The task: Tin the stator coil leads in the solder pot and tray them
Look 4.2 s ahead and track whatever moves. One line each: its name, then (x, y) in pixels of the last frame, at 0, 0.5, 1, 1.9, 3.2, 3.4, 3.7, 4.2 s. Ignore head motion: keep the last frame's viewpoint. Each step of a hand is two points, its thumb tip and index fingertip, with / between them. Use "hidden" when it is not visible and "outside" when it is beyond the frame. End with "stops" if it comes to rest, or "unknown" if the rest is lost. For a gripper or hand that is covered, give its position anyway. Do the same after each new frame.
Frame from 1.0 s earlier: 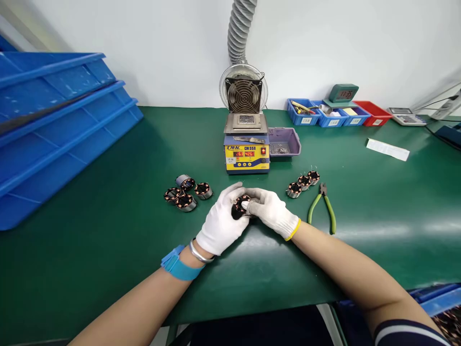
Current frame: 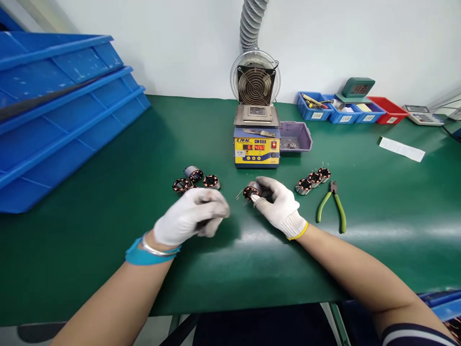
copper-wound stator: (251, 192) (248, 196) (253, 189) (257, 94) (243, 148) (262, 100) (260, 97) (261, 106)
copper-wound stator: (211, 182) (211, 182) (211, 182) (211, 182) (211, 182) (213, 181) (215, 179) (220, 181)
left hand: (229, 202)/(225, 211) (224, 192)/(221, 205) (217, 187)/(217, 197) (255, 217)/(257, 213) (229, 185)/(220, 166) (220, 183)/(212, 179) (223, 188)/(217, 185) (228, 191)/(222, 184)
right hand: (253, 197)/(255, 180) (250, 202)/(253, 184) (255, 196)/(259, 178) (262, 105)/(260, 92) (243, 153)/(245, 144) (261, 105)/(266, 97) (260, 104)/(267, 94) (260, 113)/(268, 101)

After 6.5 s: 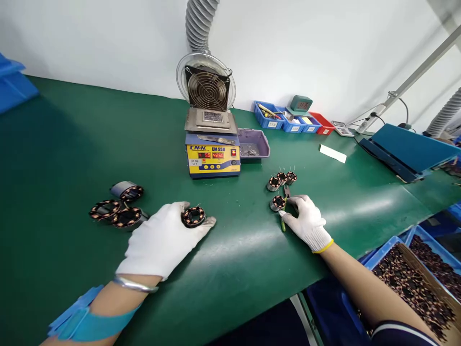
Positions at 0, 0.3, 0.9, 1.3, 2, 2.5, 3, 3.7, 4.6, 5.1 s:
copper-wound stator: (193, 217) (190, 218) (198, 216) (202, 207) (206, 204) (206, 205) (208, 84) (201, 92) (155, 198) (197, 129)
green-handled cutting pliers: (286, 206) (285, 204) (298, 218) stops
left hand: (212, 215)/(189, 206) (208, 218)/(194, 211) (213, 226)/(198, 192) (203, 217)/(203, 198) (190, 208)/(192, 219) (152, 202)/(170, 210) (220, 228)/(215, 232) (218, 230)/(215, 228) (176, 205)/(155, 184) (212, 221)/(194, 191)
right hand: (282, 210)/(287, 201) (281, 208)/(289, 205) (201, 217)/(200, 201) (206, 217)/(208, 194) (207, 215)/(211, 192) (209, 213)/(212, 192) (214, 98)/(217, 83) (212, 110)/(208, 96) unknown

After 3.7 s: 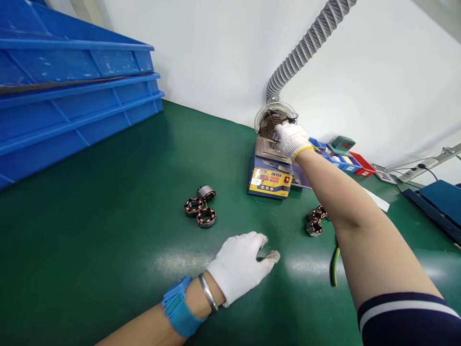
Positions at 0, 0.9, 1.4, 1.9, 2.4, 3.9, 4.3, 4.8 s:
copper-wound stator: (278, 133) (243, 211) (279, 163) (278, 141) (283, 136) (332, 178) (347, 223) (345, 224)
copper-wound stator: (206, 193) (206, 193) (206, 193) (206, 193) (206, 193) (226, 207) (256, 230) (250, 230)
left hand: (276, 252)/(267, 247) (251, 220)/(233, 196) (271, 242)/(257, 209) (270, 255)/(267, 221) (268, 251)/(265, 218) (232, 207)/(229, 200) (261, 227)/(262, 225) (273, 241)/(259, 215)

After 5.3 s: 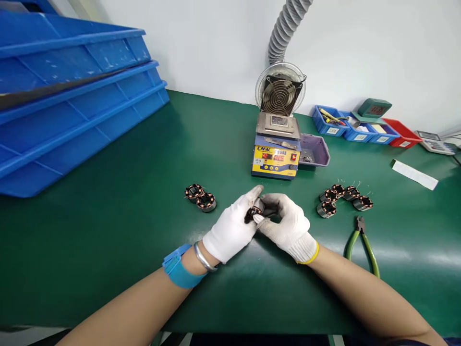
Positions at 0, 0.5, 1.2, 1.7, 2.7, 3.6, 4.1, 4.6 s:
copper-wound stator: (256, 211) (262, 203) (267, 193) (262, 196) (268, 197) (279, 102) (283, 91) (233, 187)
left hand: (254, 215)/(259, 187) (258, 215)/(252, 224) (262, 212)/(260, 215) (259, 208)/(256, 214) (249, 204)/(242, 216) (264, 223)/(263, 224) (261, 209)/(258, 197) (239, 196)/(228, 173)
right hand: (258, 217)/(261, 200) (263, 210)/(269, 195) (270, 193)/(272, 182) (264, 199)/(266, 185) (265, 203)/(271, 187) (280, 110)/(283, 103) (279, 103)/(283, 97) unknown

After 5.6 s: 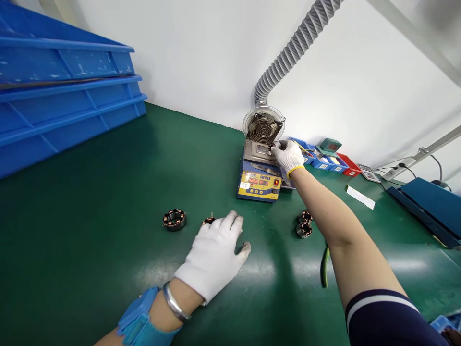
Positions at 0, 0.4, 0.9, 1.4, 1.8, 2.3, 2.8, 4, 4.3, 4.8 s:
copper-wound stator: (277, 147) (278, 147) (278, 146) (327, 202) (323, 224) (319, 229) stops
copper-wound stator: (210, 223) (217, 225) (226, 228) (226, 230) (236, 230) (242, 231) (250, 231) (252, 225) (275, 179) (267, 130)
left hand: (245, 241)/(241, 220) (245, 233)/(236, 216) (238, 234)/(223, 213) (239, 232)/(226, 235) (254, 238)/(243, 219) (244, 238)/(245, 233) (249, 232)/(240, 242) (230, 225)/(223, 236) (249, 228)/(242, 229) (250, 236)/(245, 232)
right hand: (274, 147)/(277, 145) (274, 148)/(277, 145) (275, 148)/(278, 144) (324, 201)/(314, 198) (322, 222)/(322, 216) (249, 238)/(251, 215) (252, 240)/(254, 216) (256, 236)/(259, 213) (273, 187)/(275, 169) (269, 142)/(267, 130)

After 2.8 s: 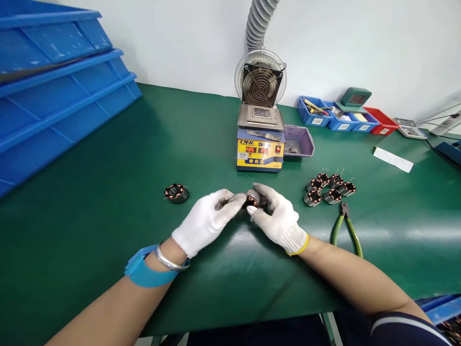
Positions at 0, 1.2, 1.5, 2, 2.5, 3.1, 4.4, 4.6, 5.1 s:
copper-wound stator: (251, 201) (254, 195) (272, 142) (260, 82) (259, 87) (215, 156) (273, 97) (272, 97) (274, 94)
copper-wound stator: (176, 193) (176, 193) (176, 193) (176, 193) (176, 193) (176, 193) (192, 188) stops
left hand: (240, 200)/(234, 211) (210, 192)/(209, 205) (244, 197)/(241, 199) (248, 205)/(246, 202) (247, 207)/(246, 203) (234, 190)/(215, 169) (227, 195)/(221, 175) stops
right hand: (249, 209)/(252, 186) (252, 205)/(256, 181) (268, 151)/(269, 129) (266, 100)/(262, 84) (267, 104)/(262, 91) (216, 156)/(223, 139) (270, 102)/(276, 98) (270, 100)/(276, 98) (272, 97)/(278, 92)

